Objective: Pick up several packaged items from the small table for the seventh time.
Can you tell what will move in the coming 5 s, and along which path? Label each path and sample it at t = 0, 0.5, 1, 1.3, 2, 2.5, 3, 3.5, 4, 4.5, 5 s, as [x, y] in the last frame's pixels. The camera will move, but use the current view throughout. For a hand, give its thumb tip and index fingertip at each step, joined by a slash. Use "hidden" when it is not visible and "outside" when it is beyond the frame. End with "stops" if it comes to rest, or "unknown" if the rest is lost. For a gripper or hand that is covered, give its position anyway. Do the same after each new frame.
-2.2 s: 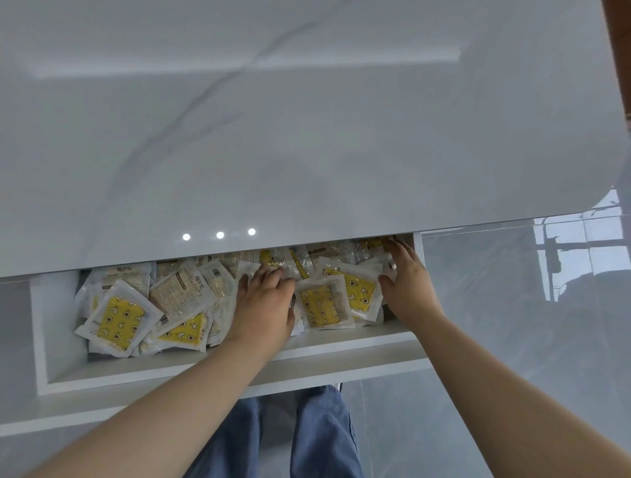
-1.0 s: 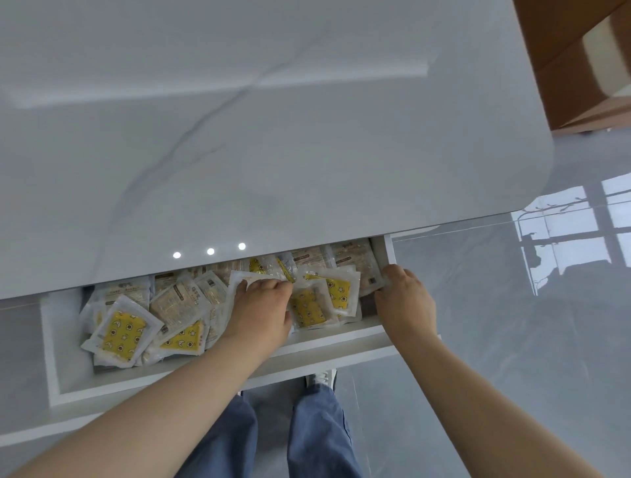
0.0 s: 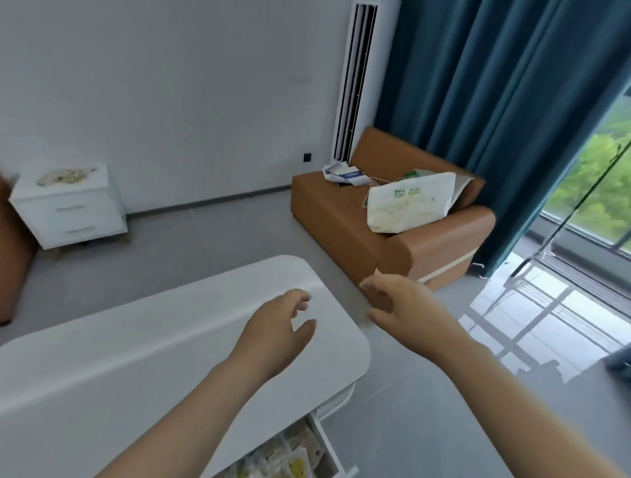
left hand: [315, 315]/[313, 293] [587, 215]/[576, 183] [579, 150]/[581, 124] [511, 118]/[512, 98] [413, 103]/[409, 92] [349, 89]/[345, 80] [295, 77]/[289, 69] [240, 81]/[232, 75] [175, 84]/[166, 79] [116, 83]/[106, 79] [51, 94]/[42, 92]
right hand: [365, 308]/[359, 283] outside outside [553, 118]/[547, 103] [431, 100]/[424, 92] [365, 82]/[359, 74] [304, 74]/[298, 69] [248, 78]/[240, 74] [190, 79]/[183, 78] [133, 78]/[126, 77] [83, 92]/[77, 91]

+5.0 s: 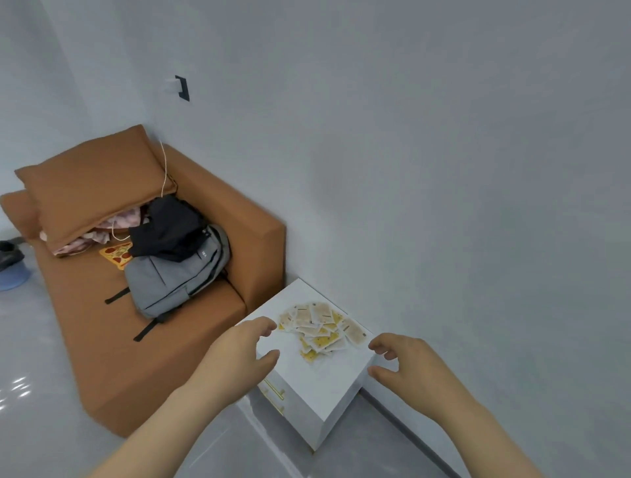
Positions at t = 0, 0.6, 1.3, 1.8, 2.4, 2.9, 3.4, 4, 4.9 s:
larger bunch of white and yellow packets: [304, 316] [304, 316] [304, 316] [301, 316] [300, 317] [289, 307] [287, 307] [285, 302] [291, 303]
smaller bunch of white and yellow packets: [322, 312] [322, 312] [322, 312] [322, 312] [321, 313] [321, 312] [320, 306] [307, 312] [335, 323]
left hand: [278, 345]/[277, 318] [294, 278]/[289, 269] [297, 299]/[285, 297] [308, 312]/[292, 305] [304, 314]/[293, 307] [288, 305]/[286, 302] [287, 304]/[285, 301] [288, 299]/[287, 294] [292, 299]/[291, 294]
right hand: [369, 367]/[364, 343] [350, 286]/[348, 279] [330, 296]/[331, 293] [326, 309]/[326, 305] [322, 307]/[326, 300] [310, 309]/[330, 299] [320, 302]/[321, 301] [301, 306]/[304, 302] [331, 321]/[333, 317]

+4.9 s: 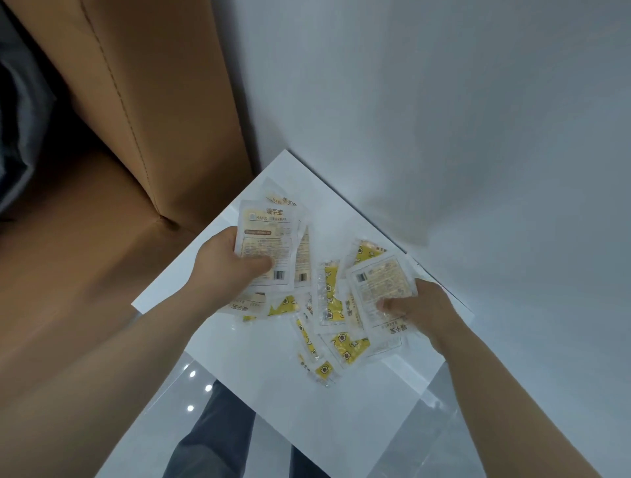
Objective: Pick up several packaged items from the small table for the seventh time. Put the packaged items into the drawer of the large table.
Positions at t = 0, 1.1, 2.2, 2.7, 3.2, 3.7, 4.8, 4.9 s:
larger bunch of white and yellow packets: [269, 250] [252, 255] hidden hidden hidden hidden hidden hidden
smaller bunch of white and yellow packets: [380, 291] [353, 287] hidden hidden hidden hidden hidden hidden
left hand: [271, 256]/[267, 235] [249, 269]/[245, 240] unknown
right hand: [378, 306]/[381, 293] [363, 300]/[379, 247] unknown

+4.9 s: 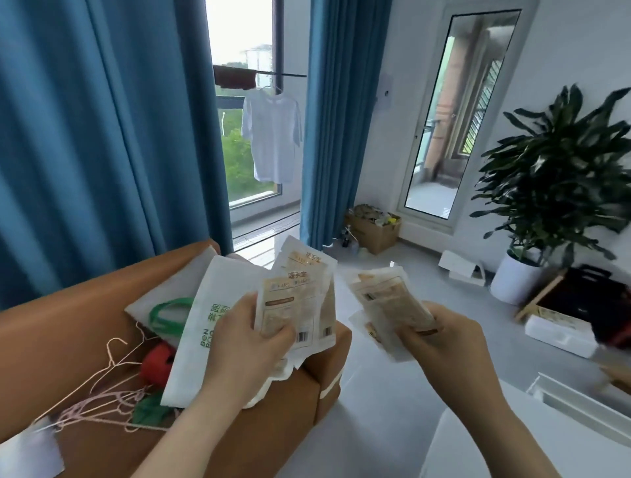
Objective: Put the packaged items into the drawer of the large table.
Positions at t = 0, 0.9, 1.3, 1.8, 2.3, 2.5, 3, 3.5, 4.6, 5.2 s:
larger bunch of white and yellow packets: [296, 304] [392, 272] [415, 255] [458, 246] [494, 237] [509, 235] [570, 250] [627, 273] outside outside
smaller bunch of white and yellow packets: [389, 309] [444, 313] [453, 295] [490, 279] [521, 269] [529, 266] [580, 278] outside outside outside
left hand: [295, 325]/[290, 303] [389, 279]/[393, 265] [408, 259]/[413, 253] [449, 247]/[453, 245] [486, 237]/[491, 234] [500, 234]/[504, 233] [559, 247]/[569, 248] [617, 268]/[628, 271] outside outside
right hand: [397, 324]/[406, 337] [449, 312]/[453, 318] [456, 293]/[458, 296] [494, 277]/[495, 280] [521, 264]/[523, 270] [532, 263]/[531, 268] [578, 282]/[581, 274] [627, 305]/[629, 299] outside outside

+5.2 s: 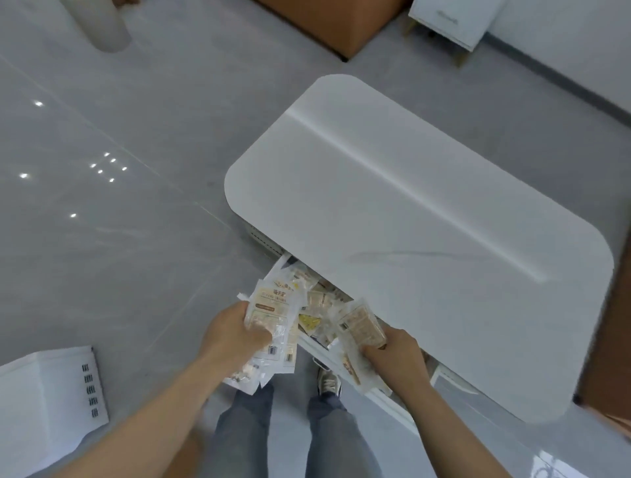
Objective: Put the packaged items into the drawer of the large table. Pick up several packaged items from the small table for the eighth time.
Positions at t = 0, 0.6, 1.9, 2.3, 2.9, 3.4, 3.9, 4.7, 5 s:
larger bunch of white and yellow packets: [271, 325] [277, 299] [311, 292] [306, 289] [295, 283] [298, 290] [298, 290] hidden hidden
smaller bunch of white and yellow packets: [356, 340] [330, 318] [329, 320] [328, 320] [326, 317] [328, 324] [328, 324] hidden hidden
left hand: [263, 331]/[268, 319] [277, 300]/[275, 292] [309, 297]/[311, 292] [299, 290]/[300, 293] [287, 295]/[283, 287] [305, 302]/[304, 289] [414, 257]/[427, 222] unknown
right hand: [372, 347]/[374, 353] [338, 325]/[338, 328] [340, 326]/[339, 317] [338, 327]/[342, 313] [337, 327]/[341, 312] [348, 326]/[348, 310] [485, 312]/[495, 274] unknown

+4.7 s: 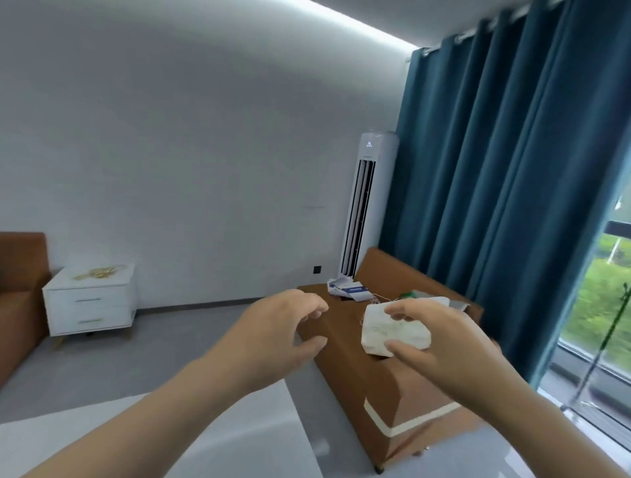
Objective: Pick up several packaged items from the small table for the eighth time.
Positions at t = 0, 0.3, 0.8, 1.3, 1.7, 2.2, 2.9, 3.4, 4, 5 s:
left hand: [331, 332]/[337, 301] [426, 293]/[426, 271] [417, 228]/[418, 216] [410, 214]/[411, 205] [378, 209]/[376, 200] [328, 197]/[325, 191] [283, 197]/[280, 192] [242, 198]/[238, 194] [198, 203]/[193, 199] [112, 213]/[108, 212]
right hand: [382, 342]/[377, 307] [479, 300]/[471, 273] [456, 233]/[454, 217] [434, 214]/[432, 203] [394, 206]/[391, 196] [341, 194]/[339, 187] [293, 194]/[290, 189] [251, 195]/[247, 191] [208, 198]/[203, 195] [136, 212]/[133, 211]

